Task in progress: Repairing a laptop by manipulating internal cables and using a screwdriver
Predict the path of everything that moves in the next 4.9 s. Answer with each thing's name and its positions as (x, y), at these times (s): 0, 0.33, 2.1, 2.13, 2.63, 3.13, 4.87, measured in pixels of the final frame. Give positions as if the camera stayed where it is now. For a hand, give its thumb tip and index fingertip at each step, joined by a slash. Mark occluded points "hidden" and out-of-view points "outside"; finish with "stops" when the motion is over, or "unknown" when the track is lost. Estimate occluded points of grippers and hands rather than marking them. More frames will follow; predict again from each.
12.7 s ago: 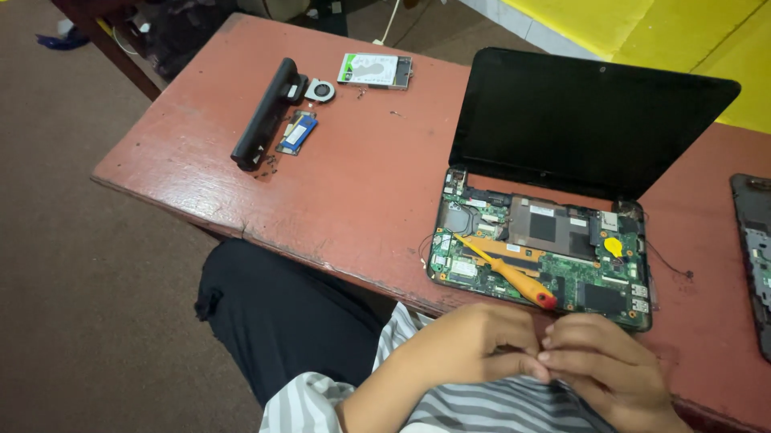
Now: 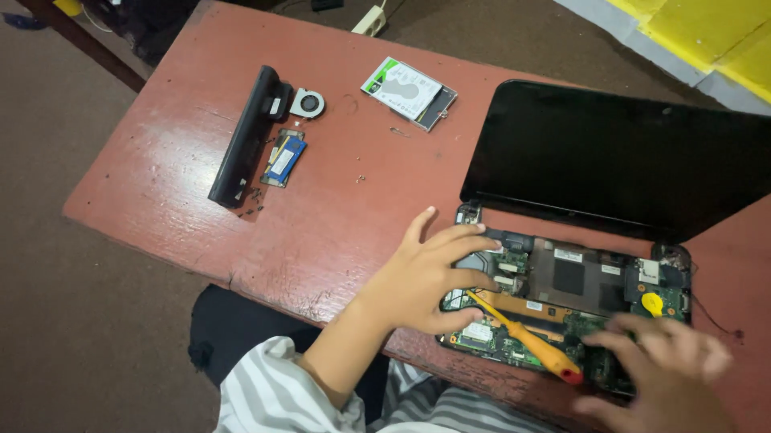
yellow screwdriver with red cap: (535, 345) (583, 330) (695, 309) (695, 310) (694, 309) (692, 310) hidden
thin black laptop cable: hidden hidden (486, 268) (487, 268) (469, 281) (459, 297) (444, 300)
left hand: (478, 314)/(488, 291) (474, 304)/(484, 281) (472, 277)/(464, 278) (472, 275)/(465, 277) (467, 298)/(446, 295) (454, 327)/(428, 330) (439, 132)/(413, 84)
right hand: (584, 406)/(597, 336) (617, 363)/(635, 339) (723, 354)/(732, 352) stops

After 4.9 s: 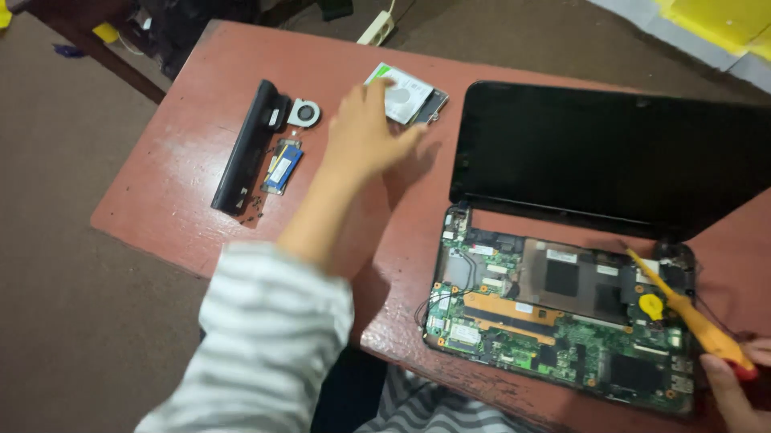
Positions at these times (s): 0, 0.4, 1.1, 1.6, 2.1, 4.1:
yellow screwdriver with red cap: hidden (684, 322) (695, 311) (698, 307) (697, 308) (723, 316)
hard drive with metal caddy: (406, 95) (421, 103) (418, 213) (410, 213) (410, 213) (414, 236)
left hand: (422, 134)/(396, 89) (432, 133)/(403, 81) (393, 259)/(428, 183) (332, 186)/(361, 162) (347, 208)/(361, 187) (425, 240)/(403, 199)

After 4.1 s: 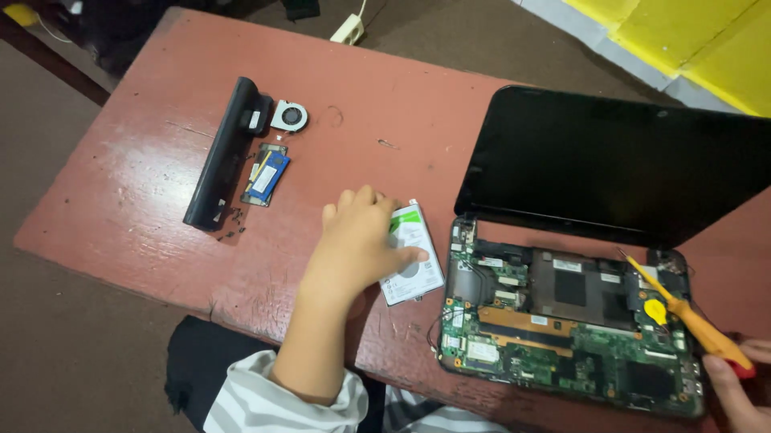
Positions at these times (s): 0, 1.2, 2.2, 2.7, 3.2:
yellow screwdriver with red cap: (692, 319) (676, 320) (674, 318) stops
hard drive with metal caddy: (407, 254) (600, 331) (579, 339) stops
left hand: (425, 259)/(398, 216) (527, 337)/(560, 333) (581, 410)/(577, 364) (326, 206)/(337, 195) (335, 198)/(336, 195)
right hand: (715, 361)/(736, 352) (706, 358)/(738, 352) (701, 355)/(741, 350) stops

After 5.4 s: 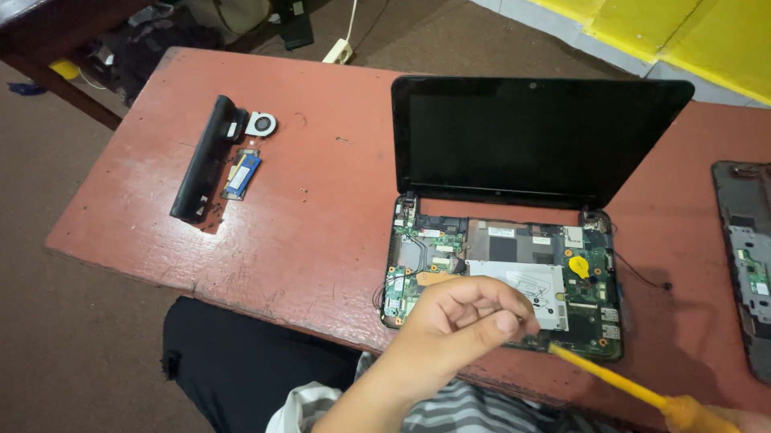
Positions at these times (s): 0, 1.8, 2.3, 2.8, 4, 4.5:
yellow screwdriver with red cap: (651, 396) (724, 357) (671, 295) (599, 272) (586, 258) (554, 253)
hard drive with metal caddy: (520, 292) (529, 282) (522, 271) stops
left hand: (513, 319)/(522, 314) (496, 300)/(493, 273) (491, 279)/(495, 260) (495, 276)/(490, 265) stops
right hand: (757, 334)/(736, 315) outside/(759, 390) (722, 308)/(725, 283) (655, 276)/(631, 249) (648, 255)/(627, 248) (568, 275)/(585, 250)

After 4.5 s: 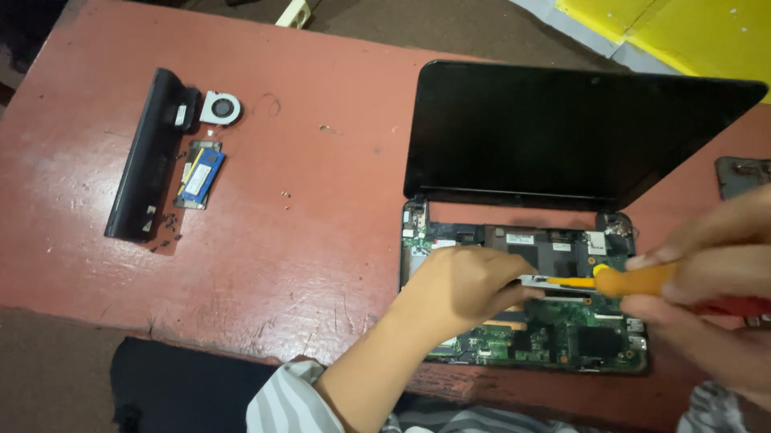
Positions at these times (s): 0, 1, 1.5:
yellow screwdriver with red cap: (626, 281) (640, 272) (653, 270)
right hand: (648, 308)/(668, 280) (701, 290)/(656, 244) (748, 299)/(662, 227)

